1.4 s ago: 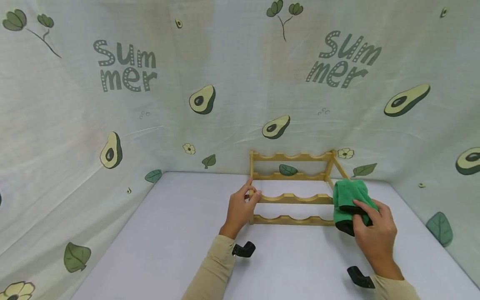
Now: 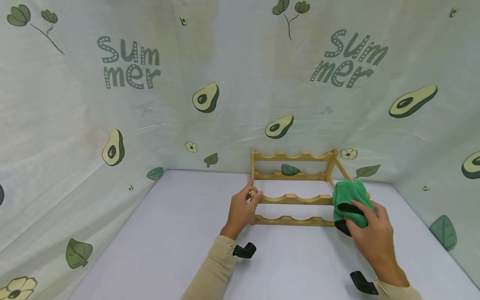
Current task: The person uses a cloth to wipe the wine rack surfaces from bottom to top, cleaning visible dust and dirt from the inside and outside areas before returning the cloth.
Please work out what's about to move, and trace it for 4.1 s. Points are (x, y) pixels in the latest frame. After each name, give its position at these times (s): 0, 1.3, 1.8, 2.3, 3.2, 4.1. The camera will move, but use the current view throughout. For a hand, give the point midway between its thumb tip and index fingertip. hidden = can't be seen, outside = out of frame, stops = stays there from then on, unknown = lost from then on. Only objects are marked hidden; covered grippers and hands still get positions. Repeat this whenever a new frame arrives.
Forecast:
green and black cloth: (352, 205) (328, 179) (315, 183) (312, 184) (295, 188) (274, 186)
wooden wine rack: (299, 188) (305, 199) stops
left hand: (260, 186) (259, 204) (260, 205) (260, 206) stops
right hand: (356, 212) (333, 180) (319, 182) (314, 184) (298, 188) (276, 185)

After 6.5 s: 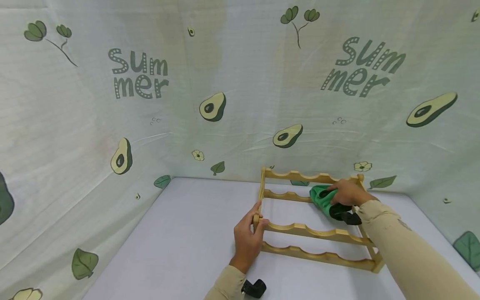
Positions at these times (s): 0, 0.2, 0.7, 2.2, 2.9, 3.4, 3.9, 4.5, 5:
green and black cloth: (329, 202) (332, 202) (337, 202) (319, 203) (315, 204) (303, 203) (292, 201) (289, 204) (287, 204)
right hand: (334, 200) (339, 200) (347, 199) (319, 196) (314, 198) (305, 197) (293, 195) (290, 197) (287, 197)

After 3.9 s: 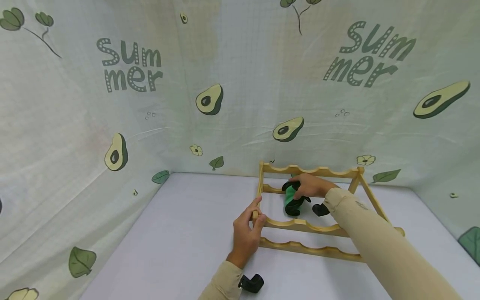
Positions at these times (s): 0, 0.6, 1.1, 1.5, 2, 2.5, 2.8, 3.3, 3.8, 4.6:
green and black cloth: (293, 197) (290, 200) (288, 200) (287, 200) (278, 200) (283, 197) (284, 193) (283, 182) (278, 171) (272, 172)
right hand: (293, 191) (291, 193) (288, 193) (286, 191) (279, 192) (284, 191) (285, 187) (286, 175) (283, 167) (276, 168)

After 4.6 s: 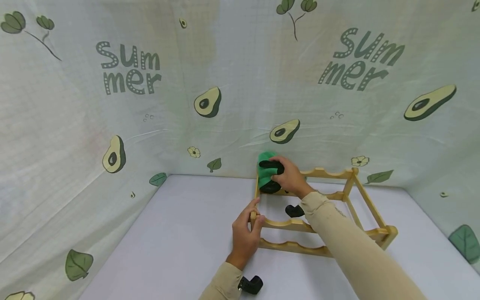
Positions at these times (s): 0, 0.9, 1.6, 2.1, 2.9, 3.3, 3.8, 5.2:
green and black cloth: (269, 172) (280, 172) (295, 171) (314, 174) (336, 173) (349, 170) (351, 169) (303, 174)
right hand: (273, 169) (286, 170) (304, 167) (325, 171) (350, 168) (359, 166) (360, 167) (306, 173)

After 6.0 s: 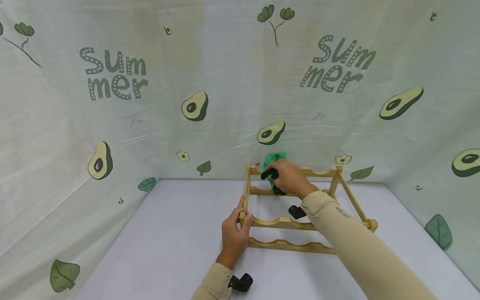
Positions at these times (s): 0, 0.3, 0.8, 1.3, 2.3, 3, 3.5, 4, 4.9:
green and black cloth: (275, 172) (263, 178) (289, 168) (327, 172) (379, 188) (392, 193) (392, 193) (395, 197) (408, 204)
wooden wine rack: (299, 208) (298, 208) (298, 207) (296, 206) (296, 206) (296, 206) (297, 204) (293, 211) (305, 217)
left hand: (251, 219) (252, 218) (246, 210) (242, 203) (304, 213) (363, 230) (368, 231) (354, 249) (334, 277)
right hand: (273, 175) (264, 177) (293, 162) (337, 166) (398, 188) (411, 192) (410, 192) (415, 196) (426, 203)

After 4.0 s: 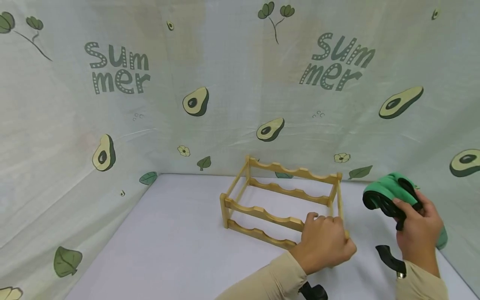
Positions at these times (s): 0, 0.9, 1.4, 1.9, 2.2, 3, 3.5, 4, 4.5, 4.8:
green and black cloth: (391, 196) (403, 203) (407, 202) (402, 203) (397, 202) (383, 202) (379, 203) (381, 201) (390, 197) (395, 196)
wooden wine rack: (288, 207) (298, 212) (309, 213) (307, 210) (300, 209) (286, 210) (286, 210) (287, 214) (299, 216) (304, 214)
left hand: (346, 245) (324, 270) (312, 262) (284, 245) (268, 238) (287, 238) (327, 263) (321, 269) (319, 268) (314, 262)
right hand: (410, 195) (422, 203) (427, 205) (421, 204) (417, 203) (401, 200) (396, 200) (398, 199) (410, 197) (415, 196)

